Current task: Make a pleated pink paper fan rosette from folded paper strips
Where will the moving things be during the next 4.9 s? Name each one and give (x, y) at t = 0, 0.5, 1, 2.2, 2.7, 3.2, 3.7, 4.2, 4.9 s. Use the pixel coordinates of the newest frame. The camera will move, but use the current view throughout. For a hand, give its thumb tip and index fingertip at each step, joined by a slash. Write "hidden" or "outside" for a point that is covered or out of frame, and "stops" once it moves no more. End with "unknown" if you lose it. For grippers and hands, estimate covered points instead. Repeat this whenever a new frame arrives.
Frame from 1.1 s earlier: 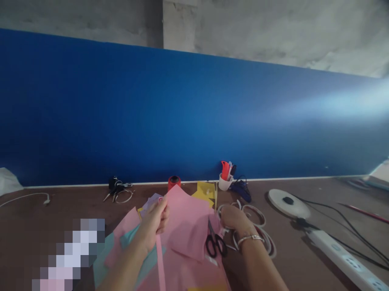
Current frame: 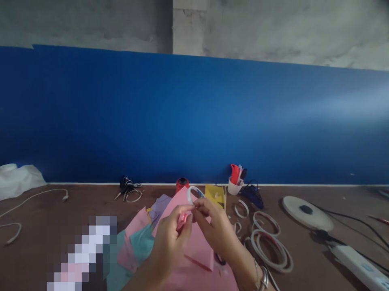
pleated pink paper strip: (183, 218) (170, 210) (165, 205) (168, 230) (159, 206) (172, 209) (181, 223) stops
small white tape roll: (196, 196) (193, 203) (195, 203) (199, 200) (209, 207) (222, 216) (238, 228) stops
short piece of white tape: hidden hidden hidden (187, 214) (191, 209) (196, 210) (184, 216) (182, 220) (182, 222)
left hand: (192, 219)/(195, 210) (185, 208)/(181, 213) (179, 204)/(176, 208) (180, 219)/(178, 215) (179, 202)/(171, 196) (180, 199)/(181, 202) (177, 200)/(187, 206) (169, 199)/(182, 214) (171, 201)/(182, 218)
right hand: (195, 211)/(192, 213) (195, 215)/(196, 223) (204, 213)/(199, 218) (201, 209)/(197, 212) (217, 204)/(212, 208) (211, 213)/(209, 219) (186, 215)/(187, 227) (183, 217)/(187, 228) (184, 221)/(189, 229)

